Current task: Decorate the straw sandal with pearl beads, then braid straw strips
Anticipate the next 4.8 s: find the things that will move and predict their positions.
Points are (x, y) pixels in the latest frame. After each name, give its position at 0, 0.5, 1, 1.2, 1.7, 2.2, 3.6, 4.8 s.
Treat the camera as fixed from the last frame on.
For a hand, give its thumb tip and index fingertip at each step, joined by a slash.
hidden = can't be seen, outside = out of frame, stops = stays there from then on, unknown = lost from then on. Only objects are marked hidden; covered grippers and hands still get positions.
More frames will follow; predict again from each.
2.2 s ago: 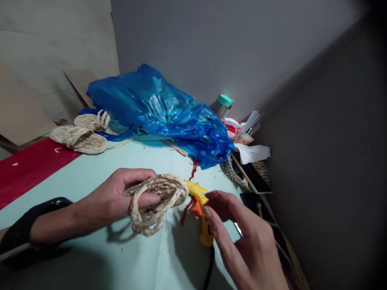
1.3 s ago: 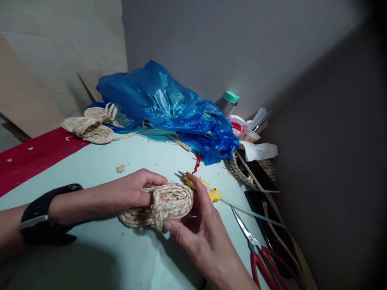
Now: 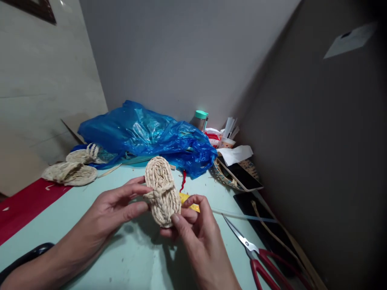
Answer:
woven straw sandal with knotted strap: (162, 192) (151, 203) (147, 197) (147, 196) (145, 192) (148, 197) (153, 198) (135, 190)
yellow hot glue gun: (190, 203) (190, 203) (190, 203) (190, 203) (190, 203) (190, 203) (190, 203) (194, 211)
left hand: (152, 199)/(154, 194) (147, 201)/(147, 199) (148, 199)/(141, 202) (148, 198)/(142, 197) (144, 198)/(139, 199) (149, 221)/(144, 219) (152, 212)/(155, 213) (137, 181)/(139, 176)
right hand: (175, 208)/(185, 207) (183, 217)/(181, 238) (150, 263)/(164, 278) (147, 289)/(148, 282) (144, 280)/outside (159, 213)/(150, 209) (155, 224)/(169, 208) (195, 235)/(210, 243)

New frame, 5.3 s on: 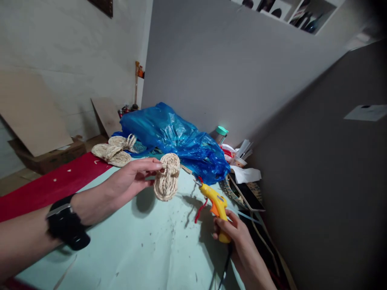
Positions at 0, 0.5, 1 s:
woven straw sandal with knotted strap: (167, 177) (172, 186) (182, 229)
yellow hot glue gun: (216, 205) (231, 199) (217, 203)
left hand: (163, 168)/(164, 163) (169, 178)/(169, 174) (187, 208)/(189, 216)
right hand: (215, 215)/(217, 215) (222, 202)/(223, 202) (204, 215)/(200, 207)

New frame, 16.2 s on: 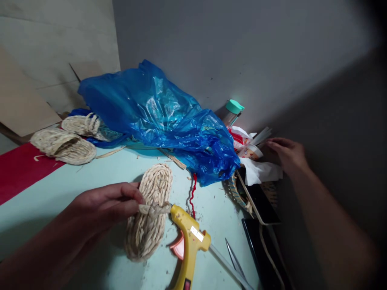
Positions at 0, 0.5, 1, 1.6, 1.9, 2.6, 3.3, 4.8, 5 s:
woven straw sandal with knotted strap: (149, 212) (148, 225) (155, 232) (154, 240) (155, 238) (154, 238) (153, 237) (175, 218) (167, 238)
white pearl bead: hidden hidden outside outside (166, 281) (167, 270) (165, 258) hidden hidden
left hand: (146, 198)/(140, 204) (143, 225)/(137, 222) (150, 236)/(141, 231) (152, 241)/(146, 247) (148, 240)/(145, 244) unknown
right hand: (266, 143)/(267, 143) (220, 240)/(225, 243) outside outside (173, 289)/(168, 283) (180, 284)/outside (175, 278)/(165, 278) (194, 235)/(199, 211) (188, 248)/(190, 216)

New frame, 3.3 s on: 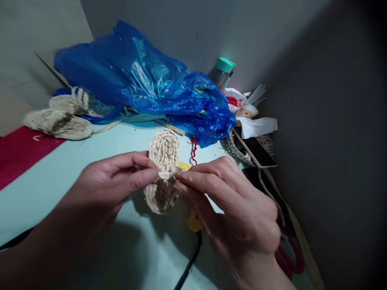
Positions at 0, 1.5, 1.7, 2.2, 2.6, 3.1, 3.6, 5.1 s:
woven straw sandal with knotted strap: (162, 171) (179, 155) (173, 167) (165, 187) (166, 199) (164, 206) (157, 204) (155, 204)
white pearl bead: (174, 174) hidden hidden (174, 186) (170, 182) (176, 180) (172, 195) hidden
left hand: (162, 169)/(156, 170) (133, 155)/(133, 142) (150, 177)/(156, 158) (168, 183)/(170, 161) (172, 191)/(170, 167) (172, 189)/(171, 189) (173, 198)/(159, 213) (167, 191)/(152, 207)
right hand: (185, 187)/(176, 185) (198, 168)/(199, 149) (194, 177)/(191, 152) (195, 178)/(192, 149) (190, 170)/(188, 150) (206, 159)/(197, 145) (194, 173)/(181, 162) (180, 202)/(173, 201)

